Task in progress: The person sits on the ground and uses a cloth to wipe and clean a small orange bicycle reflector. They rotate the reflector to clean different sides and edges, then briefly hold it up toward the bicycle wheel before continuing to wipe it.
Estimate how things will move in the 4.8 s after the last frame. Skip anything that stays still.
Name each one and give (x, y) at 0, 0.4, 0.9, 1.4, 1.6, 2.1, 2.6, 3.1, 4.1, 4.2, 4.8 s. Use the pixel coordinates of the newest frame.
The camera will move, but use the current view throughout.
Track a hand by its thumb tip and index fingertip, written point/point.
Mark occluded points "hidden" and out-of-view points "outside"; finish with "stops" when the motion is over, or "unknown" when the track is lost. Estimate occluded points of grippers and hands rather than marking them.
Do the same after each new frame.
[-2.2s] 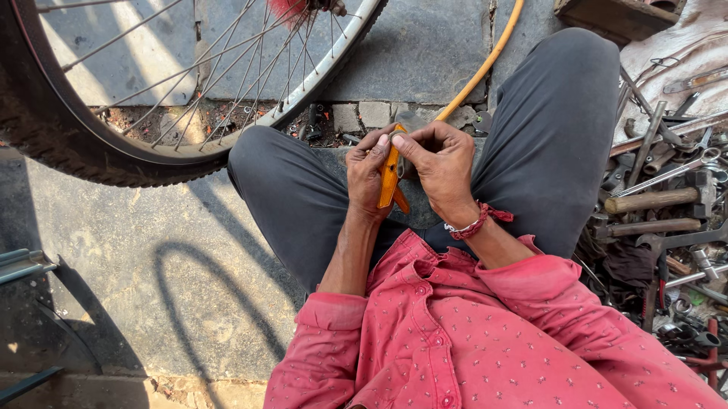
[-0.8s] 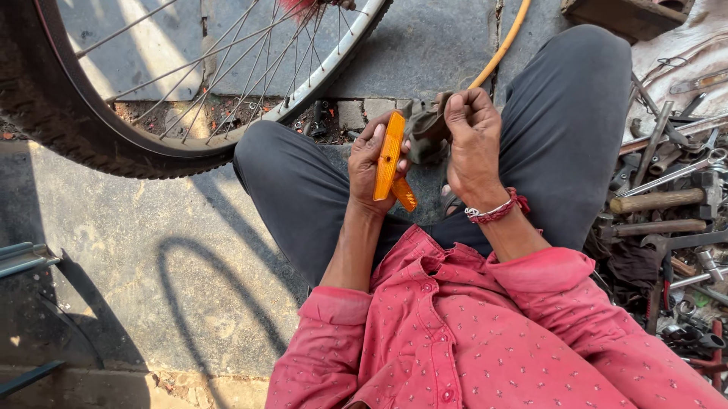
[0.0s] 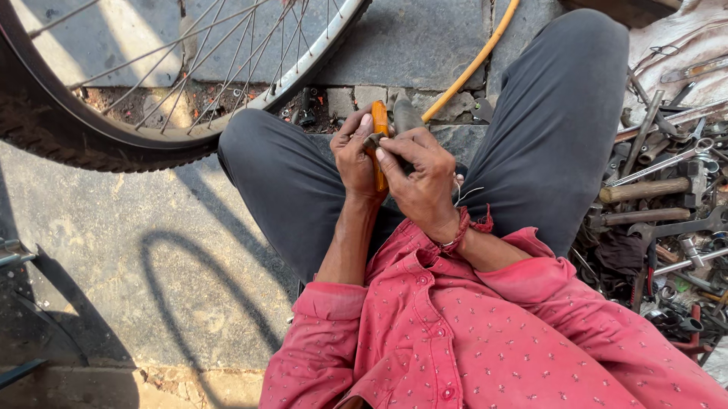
orange bicycle reflectors: (380, 145) (382, 142) (378, 134) (383, 136) (386, 156) (386, 154) (381, 133) (365, 136) (376, 140) (379, 135) (377, 142)
dirty grey-green cloth: (400, 123) (392, 144) (391, 144) (390, 156) (395, 135) (392, 140) (392, 151) (408, 139) (385, 147) (389, 157) (407, 142)
left hand: (367, 118)/(380, 106) (368, 119)/(380, 104) (361, 118)/(372, 102) (363, 122)/(373, 107) (366, 124)/(375, 110) (369, 123)/(378, 109) (367, 120)/(374, 106) (344, 116)/(354, 98) (366, 123)/(372, 107) (366, 124)/(372, 108) (360, 109)/(381, 100)
right hand: (384, 153)/(387, 143) (379, 141)/(383, 139) (379, 150)/(386, 149) (382, 145)/(390, 145) (382, 124)/(388, 124) (385, 124)/(391, 123) (383, 139)/(388, 138) (375, 174)/(381, 164) (375, 134)/(383, 134) (379, 148)/(385, 146) (397, 168)/(396, 161)

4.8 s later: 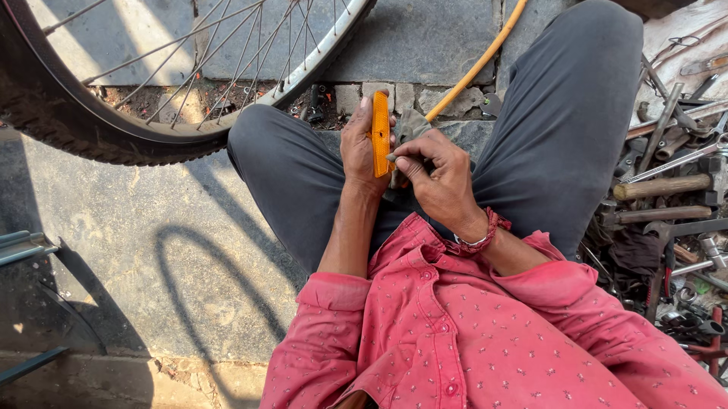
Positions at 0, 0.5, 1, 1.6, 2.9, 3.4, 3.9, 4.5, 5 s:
dirty grey-green cloth: (409, 133) (409, 133) (409, 132) (412, 132) (408, 143) (404, 145) (400, 151) (396, 152) (403, 150)
left hand: (363, 101)/(384, 92) (368, 103)/(385, 99) (368, 100)/(384, 98) (372, 104)/(387, 102) (348, 102)/(370, 89) (353, 99)/(372, 89) (356, 101)/(373, 93) stops
right hand: (400, 159)/(399, 153) (403, 161)/(403, 154) (390, 169)/(392, 163) (391, 170)/(393, 167) (400, 152)/(402, 151) (395, 148)/(400, 137) (386, 163)/(394, 139) (383, 165)/(395, 135) (391, 162)/(394, 135)

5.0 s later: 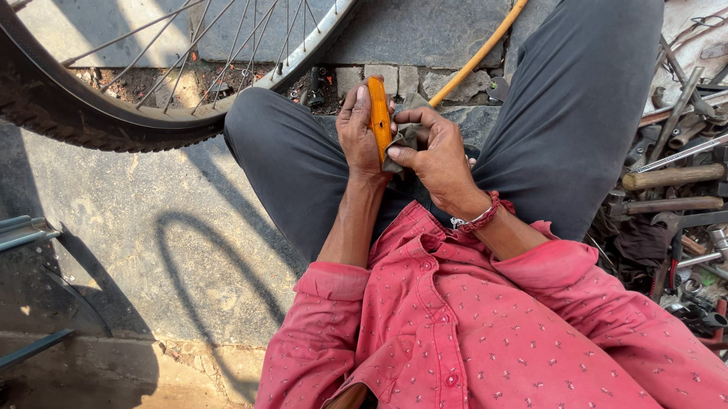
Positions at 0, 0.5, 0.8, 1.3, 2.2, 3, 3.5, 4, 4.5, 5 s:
orange bicycle reflectors: (380, 123) (385, 122) (389, 123) (362, 117) (361, 111) (376, 115) (392, 130) (376, 122) (398, 144) (396, 144)
dirty grey-green cloth: (403, 139) (405, 142) (408, 142) (407, 132) (407, 123) (403, 132) (411, 127) (410, 123) (417, 116) (414, 123)
left hand: (358, 90)/(378, 79) (364, 91)/(385, 82) (370, 92)/(390, 84) (338, 83)/(359, 64) (343, 86)/(360, 76) (355, 81)/(365, 72) (373, 93)/(381, 85) (361, 93)/(369, 88) (384, 100)/(393, 98) (384, 101)/(393, 99)
right hand: (390, 152)/(394, 123) (384, 164)/(396, 120) (389, 160)/(398, 121) (406, 139)/(413, 121) (377, 166)/(379, 147) (397, 135)/(398, 128) (389, 116)/(391, 115) (383, 151)/(386, 148) (397, 109)/(397, 109) (397, 120)/(397, 120)

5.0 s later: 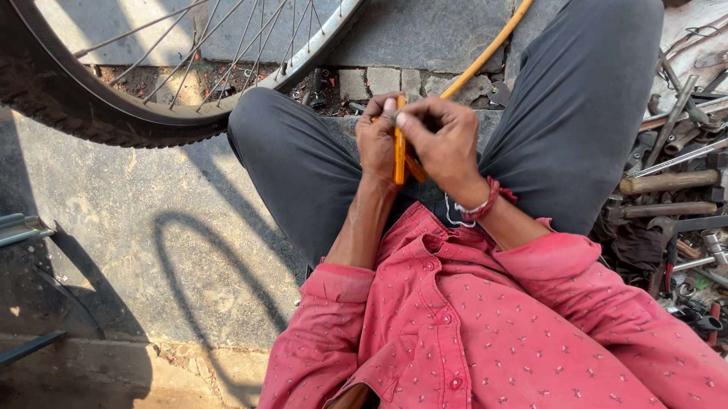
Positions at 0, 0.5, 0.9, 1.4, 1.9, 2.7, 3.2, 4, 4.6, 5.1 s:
orange bicycle reflectors: (399, 143) (370, 125) (403, 127) (432, 114) (418, 119) (399, 128) (407, 136) (408, 140) (378, 117) (388, 114)
dirty grey-green cloth: (419, 122) (409, 129) (431, 122) (461, 109) (440, 125) (436, 123) (431, 129) (433, 125) (424, 129) (422, 128)
left hand: (388, 100)/(398, 98) (346, 85)/(366, 81) (415, 109)/(404, 79) (434, 124)/(445, 94) (420, 132)/(439, 99) (384, 91)/(401, 72) (394, 93)/(409, 80) (408, 100)/(421, 89) (352, 85)/(361, 77) (370, 87)/(377, 80)
right hand: (402, 119)/(402, 118) (412, 155)/(410, 128) (448, 116)/(448, 105) (486, 88)/(486, 81) (449, 112)/(453, 103) (440, 114)/(449, 98) (417, 128)/(427, 118) (420, 121)/(429, 121) (403, 153)/(409, 149) (401, 137)/(409, 132)

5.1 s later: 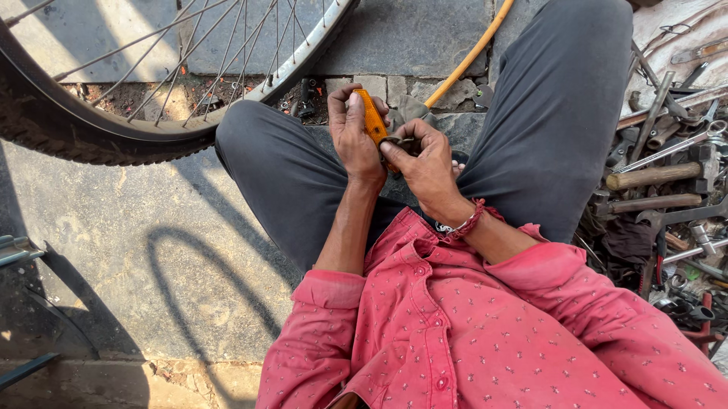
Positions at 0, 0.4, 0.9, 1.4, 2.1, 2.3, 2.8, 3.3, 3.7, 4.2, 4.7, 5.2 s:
orange bicycle reflectors: (372, 122) (394, 133) (387, 131) (389, 136) (392, 149) (395, 155) (398, 168) (399, 170) (390, 148) (386, 145) (386, 151) (393, 158)
dirty grey-green cloth: (405, 134) (421, 132) (423, 136) (418, 131) (416, 130) (412, 134) (412, 129) (410, 132) (406, 143) (408, 145) (404, 147) (407, 126)
left hand: (352, 96)/(360, 89) (376, 98)/(383, 90) (362, 95)/(362, 88) (362, 92)/(377, 96) (391, 103)/(394, 114) (390, 104)/(392, 115) (391, 109)/(393, 119) (389, 112)/(393, 124) (376, 106)/(379, 118) (371, 104)/(375, 118) (372, 106)/(376, 118) (380, 108)/(384, 119)
right hand: (385, 144)/(392, 138) (406, 128)/(412, 125) (425, 120)/(428, 117) (416, 127)/(420, 120) (420, 123)/(425, 118) (399, 138)/(406, 123) (395, 138)/(408, 117) (390, 142)/(410, 116) (388, 166)/(395, 124) (389, 162)/(403, 120) (390, 165)/(402, 125) (400, 144)/(406, 128)

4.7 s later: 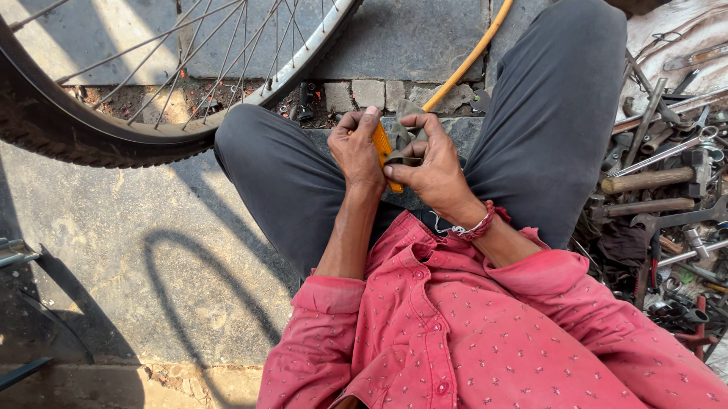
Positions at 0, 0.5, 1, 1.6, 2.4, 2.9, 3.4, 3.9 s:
orange bicycle reflectors: (384, 153) (392, 161) (398, 170) (402, 174) (391, 159) (401, 170) (393, 162) (389, 162)
dirty grey-green cloth: (403, 149) (405, 129) (407, 134) (409, 128) (407, 123) (410, 127) (406, 132) (404, 134)
left hand: (371, 108)/(375, 120) (379, 111)/(383, 122) (389, 114)/(393, 125) (386, 113)/(392, 124) (381, 107)/(386, 118) (389, 113)/(394, 125) (380, 112)/(385, 126) (370, 110)/(375, 124)
right hand: (389, 167)/(401, 128) (399, 147)/(405, 130) (395, 148)/(407, 134) (396, 143)/(412, 138) (395, 145)/(397, 139) (399, 144)/(404, 133) (396, 149)/(403, 127) (394, 160)/(398, 127)

